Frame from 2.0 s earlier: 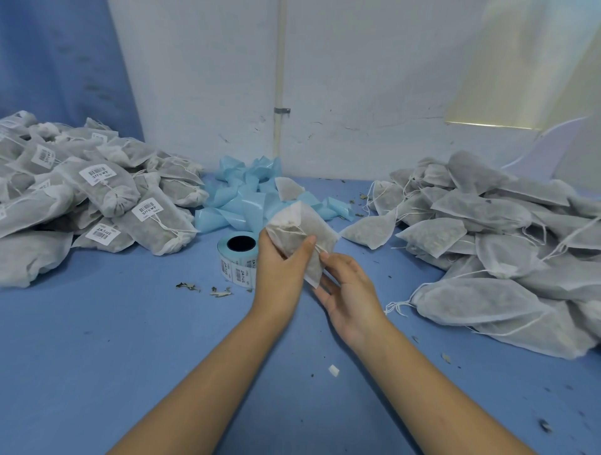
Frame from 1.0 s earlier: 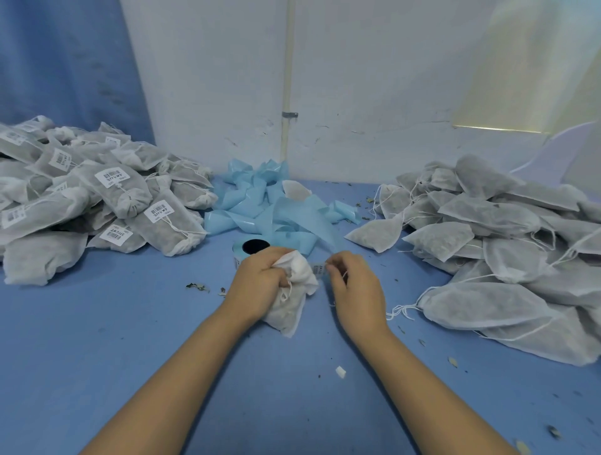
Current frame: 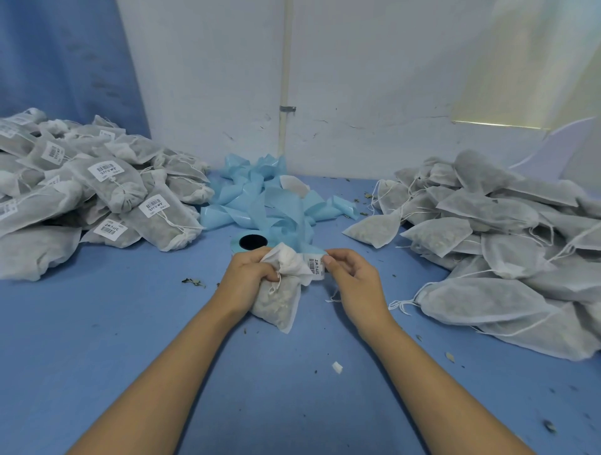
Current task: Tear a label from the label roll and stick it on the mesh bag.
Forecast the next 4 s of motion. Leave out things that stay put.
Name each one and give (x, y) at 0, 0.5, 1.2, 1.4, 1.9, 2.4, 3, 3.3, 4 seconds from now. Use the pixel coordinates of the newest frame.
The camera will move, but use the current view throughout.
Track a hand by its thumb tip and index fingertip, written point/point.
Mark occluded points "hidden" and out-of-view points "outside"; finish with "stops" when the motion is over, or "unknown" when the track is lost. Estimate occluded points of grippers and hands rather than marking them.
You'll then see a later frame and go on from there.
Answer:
white mesh drawstring bag: (281, 287) (284, 282) (297, 273) (299, 281) (291, 245) (296, 242) (306, 243) (321, 236) (179, 128)
white barcode label: (316, 266) (345, 247) (320, 234) (327, 245) (335, 244) (308, 258) (307, 269) (320, 256) hidden
left hand: (275, 279)/(285, 271) (274, 272)/(288, 262) (293, 264)/(295, 258) (294, 273)/(294, 268) (289, 236)/(289, 222) (294, 233)/(295, 223) (313, 235)/(309, 230) (319, 252)/(324, 252) (269, 203)/(247, 200)
right hand: (325, 256)/(321, 255) (351, 250)/(349, 243) (330, 255)/(332, 234) (335, 249)/(334, 242) (340, 247)/(344, 248) (314, 258)/(314, 259) (310, 262)/(317, 251) (328, 249)/(329, 244) (337, 247)/(334, 243)

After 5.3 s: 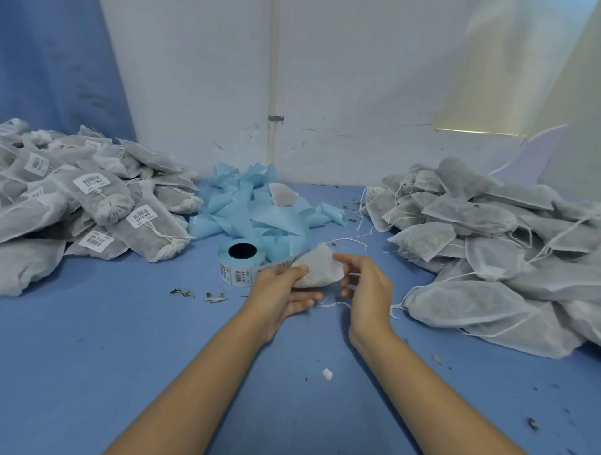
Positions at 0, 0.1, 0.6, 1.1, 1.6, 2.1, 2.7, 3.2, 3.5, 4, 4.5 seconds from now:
white mesh drawstring bag: (317, 267) (321, 271) (344, 242) (339, 259) (333, 256) (335, 255) (338, 250) (317, 245) (315, 245) (331, 257) (331, 255)
left hand: (309, 266)/(311, 269) (309, 268)/(312, 271) (294, 253)/(308, 253) (318, 281)/(324, 283) (308, 282)/(321, 271) (318, 284)/(331, 272) (316, 278)/(312, 286) (323, 274)/(332, 264) (318, 268)/(328, 270) (331, 280)/(335, 281) (312, 262)/(316, 267)
right hand: (354, 264)/(336, 259) (352, 270)/(337, 247) (333, 256)/(330, 257) (340, 270)/(337, 269) (327, 277)/(318, 283) (325, 274)/(321, 275) (335, 264)/(331, 265) (332, 271)/(327, 274) (330, 278)/(323, 241) (344, 260)/(343, 249) (318, 276)/(316, 277)

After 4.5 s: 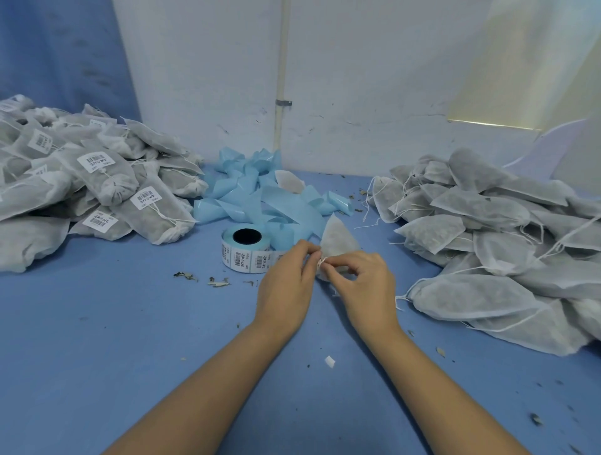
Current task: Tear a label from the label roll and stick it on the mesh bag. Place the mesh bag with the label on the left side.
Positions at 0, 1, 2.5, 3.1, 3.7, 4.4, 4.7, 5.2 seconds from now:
white mesh drawstring bag: (337, 243) (336, 244) (329, 257) (318, 245) (326, 238) (308, 237) (295, 229) (278, 281)
left hand: (317, 250)/(321, 255) (318, 252)/(326, 259) (312, 275)/(326, 253) (295, 221)/(303, 219) (325, 246)/(311, 219) (306, 229)/(302, 230) (296, 223)/(295, 216) (263, 263)/(253, 272)
right hand: (323, 264)/(321, 265) (329, 258)/(325, 255) (343, 252)/(347, 254) (340, 250)/(348, 250) (333, 253)/(338, 255) (311, 264)/(316, 266) (305, 276)/(309, 275) (310, 280)/(308, 277)

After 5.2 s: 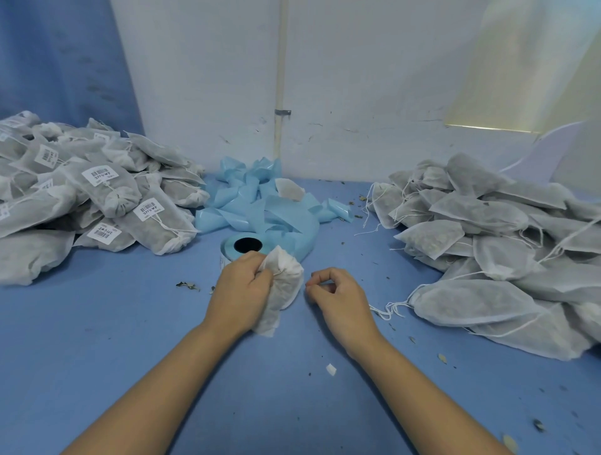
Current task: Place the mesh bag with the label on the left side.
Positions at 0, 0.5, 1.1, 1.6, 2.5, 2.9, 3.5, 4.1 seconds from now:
white mesh drawstring bag: (279, 289) (298, 305) (300, 306) (293, 269) (287, 245) (304, 255) (316, 251) (209, 167)
white barcode label: hidden hidden hidden (330, 246) (295, 264) (301, 276) (318, 266) hidden
left hand: (264, 271)/(254, 281) (295, 295)/(316, 275) (298, 295)/(318, 283) (285, 258)/(290, 232) (283, 238)/(282, 239) (304, 248)/(302, 245) (307, 258)/(313, 255) (288, 236)/(291, 215)
right hand: (311, 288)/(309, 285) (316, 278)/(314, 255) (320, 269)/(312, 265) (343, 256)/(340, 248) (291, 280)/(288, 275) (304, 270)/(313, 259) (329, 255)/(322, 259) (337, 258)/(341, 249)

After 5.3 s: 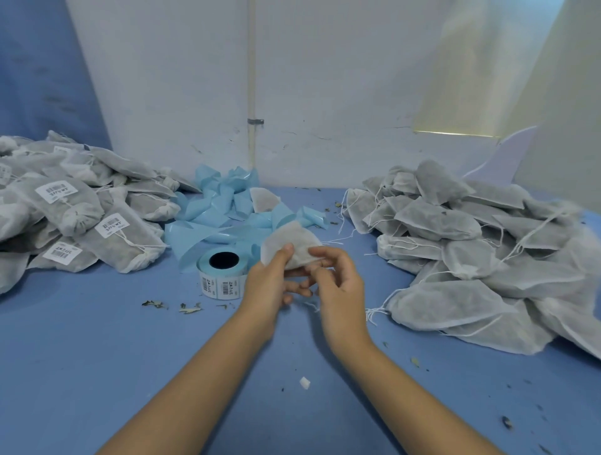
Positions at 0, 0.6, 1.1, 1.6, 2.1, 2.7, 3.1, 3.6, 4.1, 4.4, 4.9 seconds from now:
white mesh drawstring bag: (292, 246) (316, 257) (325, 256) (305, 271) (307, 264) (311, 258) (307, 259) (302, 247) (321, 270) (320, 276) (321, 277)
left hand: (292, 247)/(303, 258) (258, 250)/(288, 267) (299, 283)/(298, 290) (288, 282)/(296, 285) (294, 292)/(309, 278) (295, 288)/(300, 295) (286, 278)/(285, 282) (289, 270)/(300, 261) (302, 285)/(306, 294) (293, 274)/(298, 284) (295, 276)/(299, 282)
right hand: (315, 268)/(309, 252) (319, 272)/(317, 254) (329, 258)/(323, 273) (322, 267)/(318, 288) (299, 284)/(296, 292) (321, 269)/(312, 268) (318, 274)/(315, 284) (308, 300)/(298, 258) (314, 277)/(304, 261) (312, 274)/(312, 269) (300, 290)/(304, 294)

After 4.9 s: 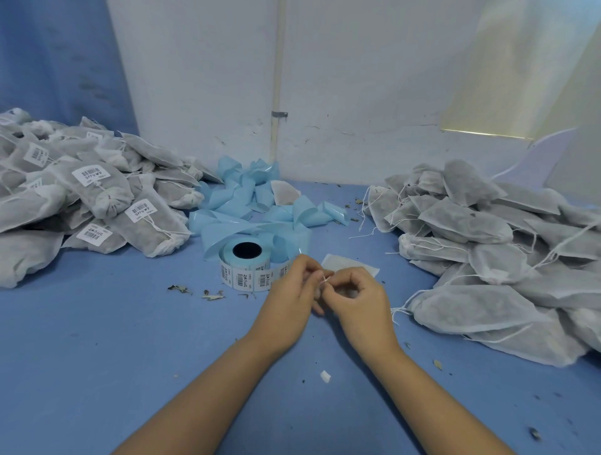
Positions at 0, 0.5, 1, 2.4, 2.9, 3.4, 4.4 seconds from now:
white mesh drawstring bag: (347, 272) (343, 272) (336, 273) (326, 262) (306, 253) (307, 260) (270, 298)
left hand: (318, 270)/(323, 276) (317, 268)/(323, 274) (317, 269)/(323, 277) (311, 268)/(310, 256) (287, 232)/(293, 229) (282, 254)/(301, 241) (260, 287)/(261, 280)
right hand: (322, 284)/(326, 288) (329, 274)/(325, 276) (335, 268)/(332, 275) (349, 279)/(347, 274) (329, 270)/(338, 270) (324, 272)/(331, 274) (314, 285)/(319, 262)

